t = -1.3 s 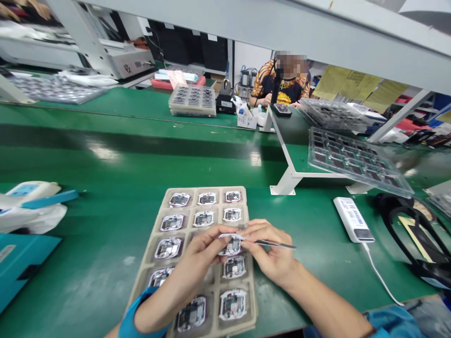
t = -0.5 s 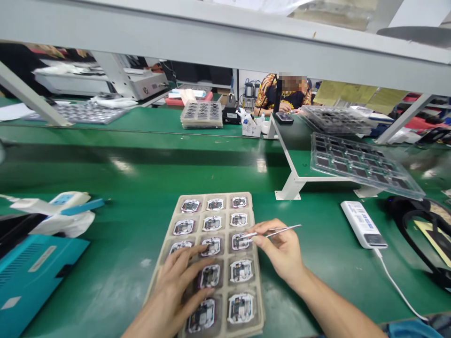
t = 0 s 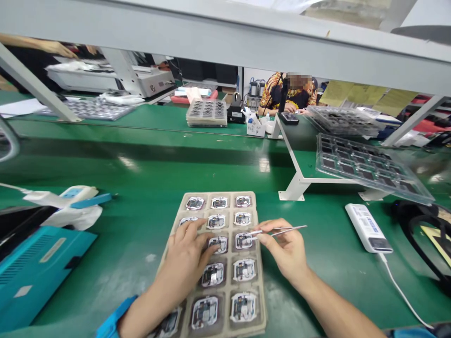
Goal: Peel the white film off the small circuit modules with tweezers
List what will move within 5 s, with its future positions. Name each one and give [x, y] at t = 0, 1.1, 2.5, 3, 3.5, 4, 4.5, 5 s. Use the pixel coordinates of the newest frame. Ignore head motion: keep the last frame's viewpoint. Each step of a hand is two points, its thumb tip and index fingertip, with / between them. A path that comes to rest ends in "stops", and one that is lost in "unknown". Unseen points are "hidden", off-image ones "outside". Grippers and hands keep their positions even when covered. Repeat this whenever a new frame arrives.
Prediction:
metal tweezers: [277, 231] [276, 231] [276, 236] [273, 241] [272, 241] [277, 234] [278, 233] [282, 230]
small circuit module: [218, 245] [247, 246] [243, 247] [242, 246] [241, 247] [219, 242] [213, 243] [213, 243]
small circuit module: [216, 222] [216, 222] [216, 222] [216, 222] [216, 222] [216, 222] [216, 222] [233, 228]
left hand: [210, 241]/[211, 239] [246, 233]/[254, 231] [249, 237]/[251, 238] [248, 240]/[249, 237] [246, 240]/[249, 236] [221, 249]/[224, 234] [213, 222]/[213, 217] [237, 225]/[235, 226]
right hand: [258, 236]/[262, 232] [259, 233]/[263, 234] [254, 240]/[256, 240] [253, 241]/[254, 244] [251, 242]/[253, 243] [257, 236]/[260, 233] [257, 236]/[260, 234] [268, 231]/[270, 231]

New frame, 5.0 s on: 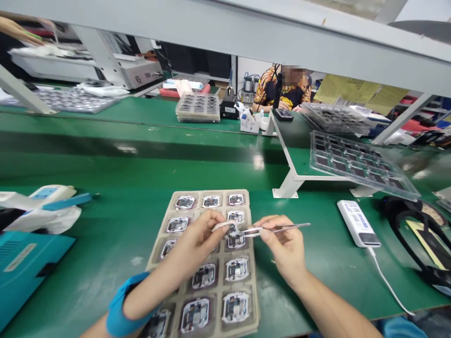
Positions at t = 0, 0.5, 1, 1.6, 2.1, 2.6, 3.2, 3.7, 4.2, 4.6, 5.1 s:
metal tweezers: [276, 229] [269, 231] [267, 241] [268, 240] [266, 239] [266, 237] [266, 238] [265, 239] [270, 228] stops
small circuit module: [225, 228] [238, 246] [233, 247] [231, 250] [231, 250] [231, 249] [233, 246] [233, 246] [210, 225] [210, 220] [210, 220]
left hand: [229, 225]/[227, 225] [244, 245]/[248, 230] [236, 233]/[243, 231] [236, 235]/[242, 234] [242, 238]/[243, 239] [242, 238]/[242, 242] [239, 240]/[242, 236] [240, 242]/[242, 234] [215, 229]/[214, 217] [209, 215]/[213, 213] [211, 199]/[208, 202]
right hand: [261, 231]/[263, 230] [251, 233]/[254, 233] [247, 245]/[250, 245] [248, 243]/[250, 243] [244, 243]/[247, 241] [245, 241]/[248, 241] [246, 240]/[248, 241] [246, 240]/[247, 240] [254, 231]/[256, 229] stops

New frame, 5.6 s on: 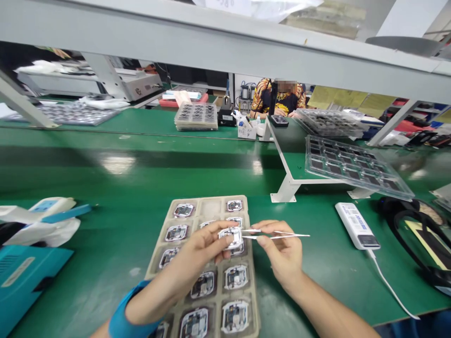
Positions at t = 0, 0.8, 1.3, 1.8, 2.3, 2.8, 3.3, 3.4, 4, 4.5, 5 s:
metal tweezers: [275, 235] [272, 224] [265, 231] [270, 255] [268, 250] [266, 239] [266, 237] [267, 236] [268, 235] [268, 242] [269, 247]
small circuit module: [231, 238] [234, 245] [235, 248] [231, 249] [230, 252] [233, 253] [233, 250] stops
left hand: [238, 235]/[238, 227] [246, 246]/[242, 235] [236, 236]/[242, 237] [238, 235]/[239, 240] [240, 238]/[241, 244] [244, 242]/[243, 249] [243, 246]/[242, 245] [244, 250]/[243, 246] [244, 247]/[243, 240] [240, 243]/[238, 240] [241, 242]/[239, 242]
right hand: [258, 237]/[262, 234] [260, 223]/[263, 225] [250, 232]/[254, 233] [243, 254]/[243, 254] [245, 252]/[244, 253] [247, 243]/[248, 243] [246, 241]/[248, 242] [247, 241]/[250, 241] [250, 238]/[252, 239] [247, 243]/[249, 245] [246, 246]/[247, 249]

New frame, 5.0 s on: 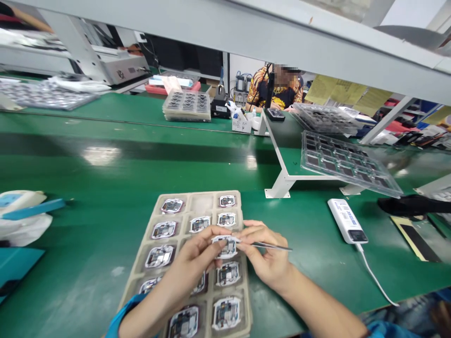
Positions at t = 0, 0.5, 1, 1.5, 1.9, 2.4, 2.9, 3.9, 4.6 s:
metal tweezers: [263, 245] [261, 245] [265, 240] [264, 240] [264, 240] [264, 240] [265, 238] [260, 230] [263, 244]
small circuit module: [225, 247] [224, 248] [228, 249] [200, 207] stops
small circuit module: [172, 206] [172, 206] [172, 206] [172, 206] [173, 206] [173, 207] [178, 207] [230, 247] [224, 251]
left hand: [234, 240]/[231, 239] [230, 239]/[233, 237] [234, 260]/[234, 237] [206, 212]/[207, 202] [185, 202]/[191, 199] [174, 206]/[166, 205] [182, 207]/[182, 201] [234, 231]/[241, 228] [233, 236]/[239, 237]
right hand: [239, 244]/[240, 247] [239, 245]/[239, 246] [242, 242]/[243, 243] [245, 240]/[246, 240] [244, 241]/[245, 240] [244, 243]/[243, 240] [245, 240]/[247, 238] [244, 233]/[247, 232] [241, 247]/[241, 249]

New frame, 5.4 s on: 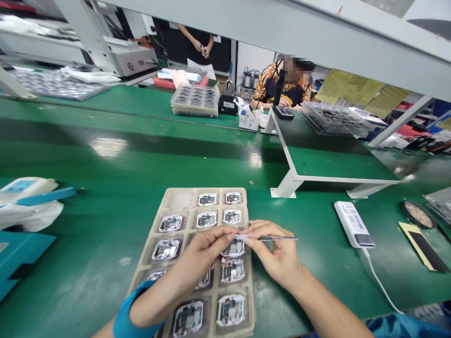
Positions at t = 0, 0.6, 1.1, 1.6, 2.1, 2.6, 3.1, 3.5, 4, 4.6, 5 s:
metal tweezers: [267, 238] [268, 238] [271, 235] [272, 232] [274, 232] [275, 229] [272, 230] [268, 232] [273, 250] [271, 249] [269, 237]
small circuit module: [233, 246] [234, 243] [234, 242] [178, 202] stops
small circuit module: [171, 223] [171, 223] [171, 223] [171, 223] [170, 224] [196, 226] [240, 243] [238, 248] [230, 249] stops
left hand: [243, 236]/[243, 236] [242, 238]/[242, 235] [243, 253]/[243, 232] [188, 208]/[187, 198] [165, 216]/[166, 217] [199, 225]/[198, 219] [247, 242]/[250, 227] [245, 231]/[250, 230] [238, 233]/[244, 233] stops
right hand: [247, 240]/[247, 241] [246, 239]/[247, 239] [248, 237]/[250, 237] [255, 234]/[257, 232] [254, 234]/[257, 232] [257, 232]/[264, 228] [251, 232]/[257, 229] [250, 235]/[254, 234] [247, 251]/[248, 253] [245, 249]/[246, 252] [246, 240]/[249, 240]

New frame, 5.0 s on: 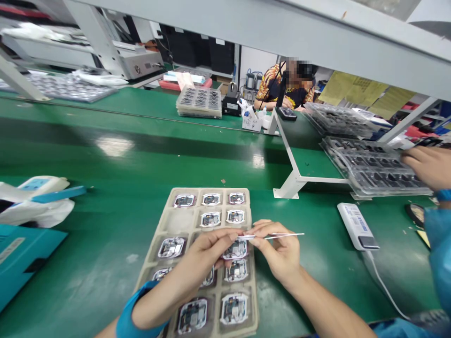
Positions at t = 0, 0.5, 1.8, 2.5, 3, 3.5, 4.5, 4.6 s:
small circuit module: [235, 248] [235, 247] [235, 244] [186, 222] [178, 222] stops
small circuit module: [171, 247] [171, 247] [171, 247] [171, 247] [170, 250] [189, 249] [241, 248] [241, 247]
left hand: [244, 235]/[246, 236] [242, 235]/[246, 238] [243, 234]/[241, 236] [191, 229]/[193, 215] [165, 240]/[166, 243] unknown
right hand: [250, 240]/[253, 239] [251, 238]/[256, 237] [250, 240]/[252, 239] [254, 239]/[256, 239] [251, 239]/[253, 238] [261, 239]/[264, 236] [259, 233]/[262, 234] [255, 234]/[258, 234]

